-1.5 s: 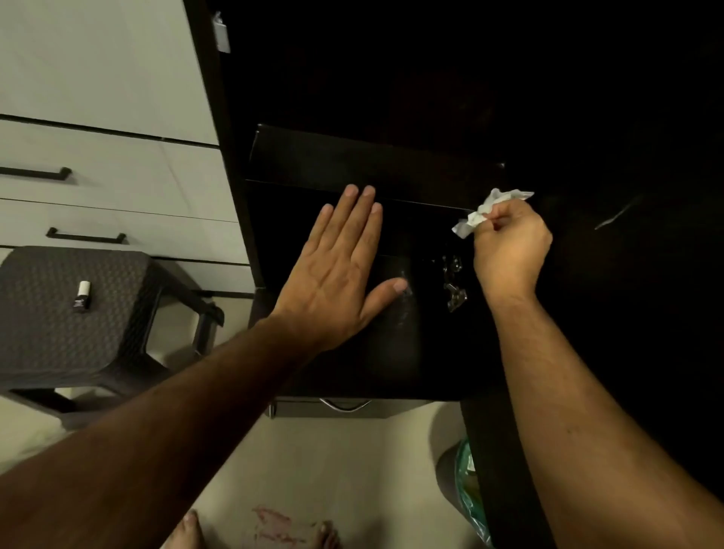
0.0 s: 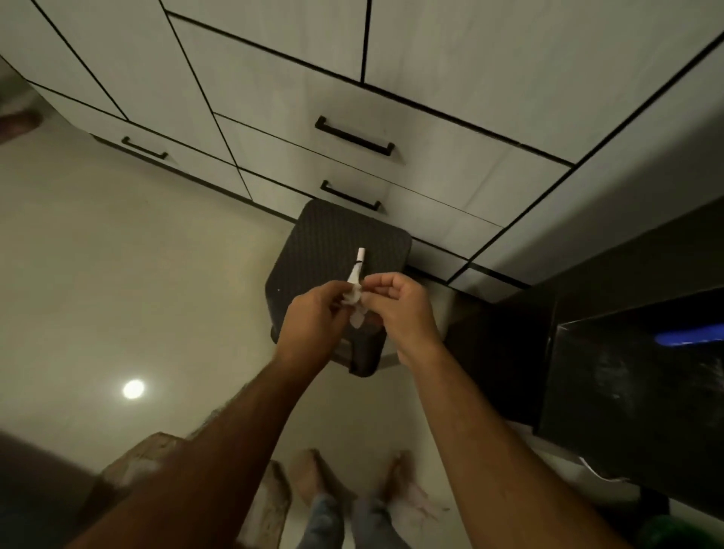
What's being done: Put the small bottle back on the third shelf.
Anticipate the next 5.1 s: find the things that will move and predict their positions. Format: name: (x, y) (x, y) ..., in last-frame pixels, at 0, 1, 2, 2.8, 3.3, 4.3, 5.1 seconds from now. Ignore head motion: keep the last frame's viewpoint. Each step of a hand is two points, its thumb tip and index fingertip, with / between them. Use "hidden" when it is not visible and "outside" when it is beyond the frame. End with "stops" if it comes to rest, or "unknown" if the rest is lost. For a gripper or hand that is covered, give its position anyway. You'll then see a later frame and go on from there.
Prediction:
crumpled white tissue: (354, 298) (323, 255) stops
small dark nail polish bottle with white cap: (360, 259) (360, 259) (402, 87) hidden hidden hidden outside
left hand: (350, 305)/(353, 286) (316, 248)/(314, 240) (396, 86)/(403, 86) unknown
right hand: (360, 294)/(364, 280) (341, 256)/(341, 254) (393, 112)/(399, 85) unknown

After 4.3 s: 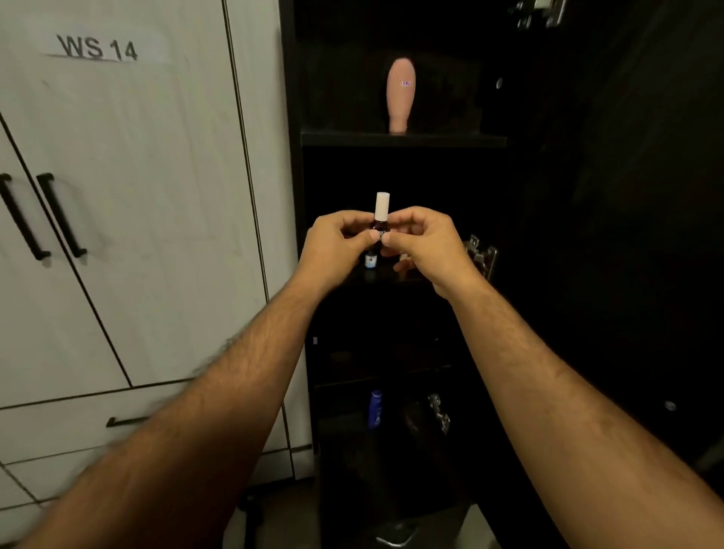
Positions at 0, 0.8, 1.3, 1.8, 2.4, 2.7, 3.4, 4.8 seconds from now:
small dark nail polish bottle with white cap: (381, 216) (386, 318) (382, 334) (384, 337) (383, 344) stops
left hand: (373, 233)/(375, 215) (381, 331)/(382, 316) (376, 344)/(376, 333) (369, 344)/(373, 338) (371, 352)/(373, 343) (371, 353)/(372, 346) (372, 356)/(375, 349) (326, 406)/(327, 392)
right hand: (384, 235)/(384, 221) (386, 332)/(385, 321) (384, 346)/(384, 335) (387, 344)/(386, 335) (390, 350)/(386, 346) (390, 352)/(384, 346) (391, 352)/(386, 346) (353, 402)/(353, 397)

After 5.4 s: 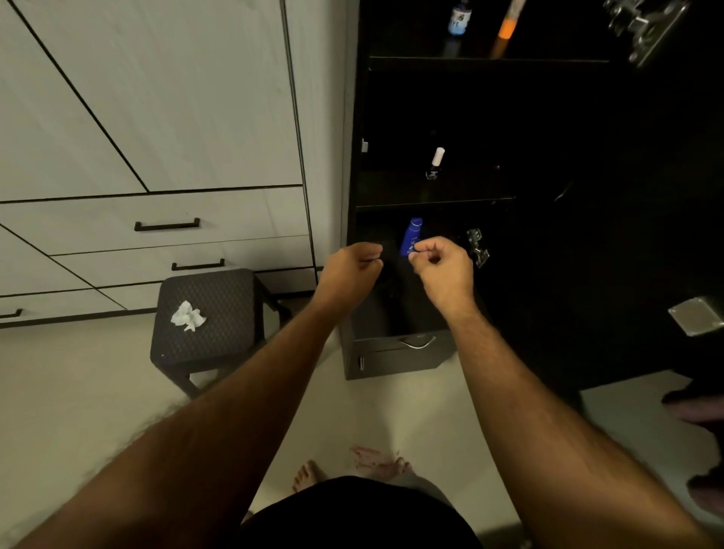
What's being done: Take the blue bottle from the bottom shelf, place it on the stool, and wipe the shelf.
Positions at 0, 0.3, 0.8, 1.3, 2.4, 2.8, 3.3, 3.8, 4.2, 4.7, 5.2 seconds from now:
blue Nivea lotion bottle: (411, 237) (411, 237) (411, 237) (411, 237) (413, 241) (424, 244) (394, 253) (276, 271) (181, 290) (153, 256) (148, 241)
left hand: (378, 261)/(380, 246) (405, 263)/(404, 249) (407, 256)/(408, 253) (404, 256)/(399, 244) (408, 251)/(403, 244) (419, 252)/(415, 247) (391, 263)/(382, 254) (275, 290)/(268, 272) (180, 308)/(173, 286) (147, 270)/(143, 256) (143, 252)/(145, 245)
right hand: (412, 255)/(413, 249) (444, 260)/(448, 254) (437, 258)/(441, 251) (426, 254)/(426, 247) (415, 252)/(414, 246) (426, 254)/(426, 249) (399, 263)/(397, 253) (284, 281)/(282, 267) (191, 301)/(194, 289) (168, 266)/(165, 257) (160, 248)/(164, 243)

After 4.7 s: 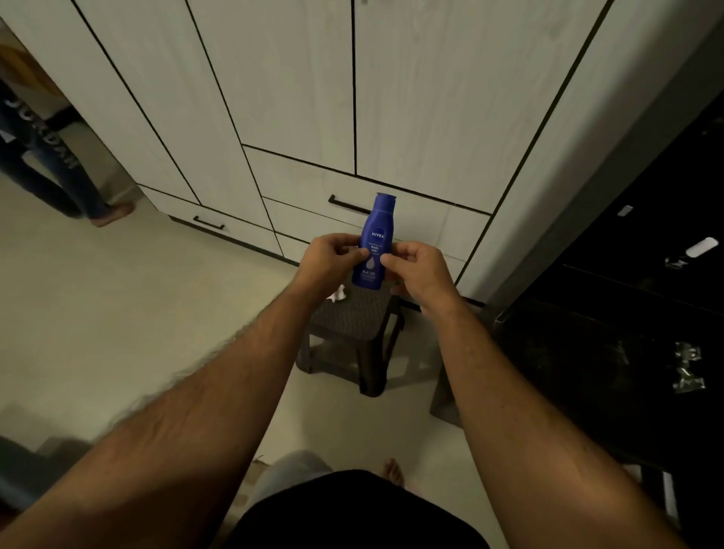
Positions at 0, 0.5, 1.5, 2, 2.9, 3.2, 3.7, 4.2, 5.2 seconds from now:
crumpled white tissue: (337, 294) (337, 294) (337, 294) (337, 294) (337, 294) (333, 283) (356, 254) (460, 263) (617, 363)
blue Nivea lotion bottle: (374, 241) (358, 219) (363, 276) (365, 280) stops
left hand: (364, 250)/(362, 236) (352, 228)/(352, 223) (353, 277)/(356, 274) (356, 283)/(359, 280) (320, 276)/(323, 273) (322, 285)/(325, 280) (344, 250)/(349, 252) (451, 269)/(460, 262) (615, 357)/(633, 355)
right hand: (382, 255)/(382, 246) (365, 230)/(369, 227) (367, 283)/(370, 282) (369, 286)/(372, 284) (337, 280)/(344, 271) (329, 286)/(333, 282) (352, 256)/(353, 252) (466, 274)/(468, 263) (632, 363)/(631, 357)

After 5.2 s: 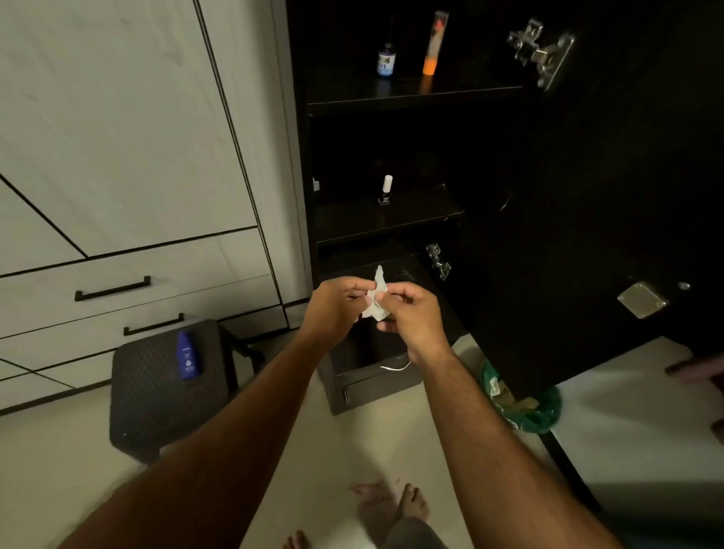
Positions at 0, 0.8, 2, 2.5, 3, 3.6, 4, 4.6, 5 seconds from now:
crumpled white tissue: (377, 298) (402, 291) (393, 290) (393, 303) (381, 298) (367, 291) (350, 303) (347, 283) (321, 292)
left hand: (368, 297)/(377, 287) (363, 312)/(361, 300) (368, 325)/(361, 302) (370, 329)/(355, 301) (368, 326)/(354, 302) (331, 317)/(322, 303) stops
right hand: (378, 294)/(377, 289) (410, 292)/(402, 289) (383, 296)/(393, 273) (389, 310)/(392, 284) (381, 272)/(404, 262) (362, 293)/(364, 274) (340, 292)/(337, 281) (348, 276)/(353, 273) (317, 281)/(312, 273)

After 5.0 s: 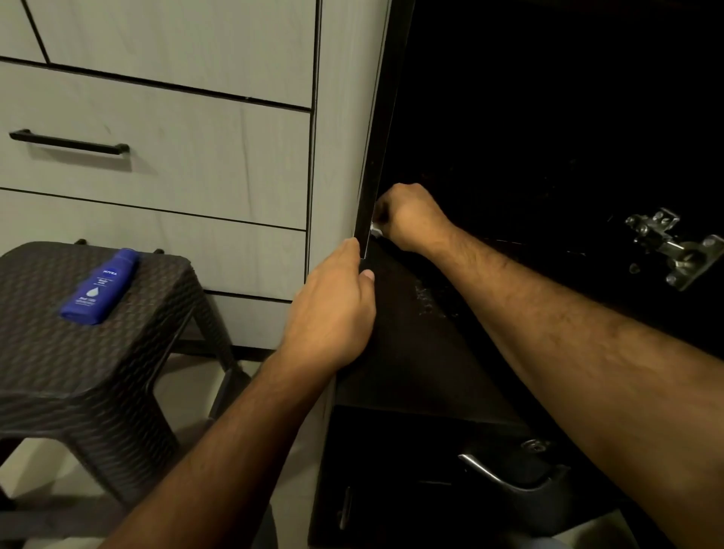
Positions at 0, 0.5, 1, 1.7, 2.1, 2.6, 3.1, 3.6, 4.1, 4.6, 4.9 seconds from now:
crumpled white tissue: (376, 230) (383, 242) (455, 242) (422, 258) (424, 264) (355, 269) (359, 342) (378, 375) (415, 363) (479, 321) (501, 384)
left hand: (369, 263)/(362, 241) (354, 273)/(362, 243) (352, 270)/(356, 236) (352, 265)/(349, 232) (351, 256)/(348, 233) (309, 235)/(323, 236) (320, 239)/(336, 237) (336, 237)/(331, 220) (371, 216)/(358, 212) (417, 214)/(404, 242) (435, 225)/(413, 242)
right hand: (375, 221)/(372, 207) (382, 248)/(376, 245) (479, 252)/(459, 236) (427, 276)/(415, 249) (421, 291)/(421, 256) (335, 309)/(348, 259) (376, 426)/(359, 317) (395, 479)/(374, 337) (419, 456)/(398, 327) (479, 357)/(462, 301) (535, 503)/(489, 356)

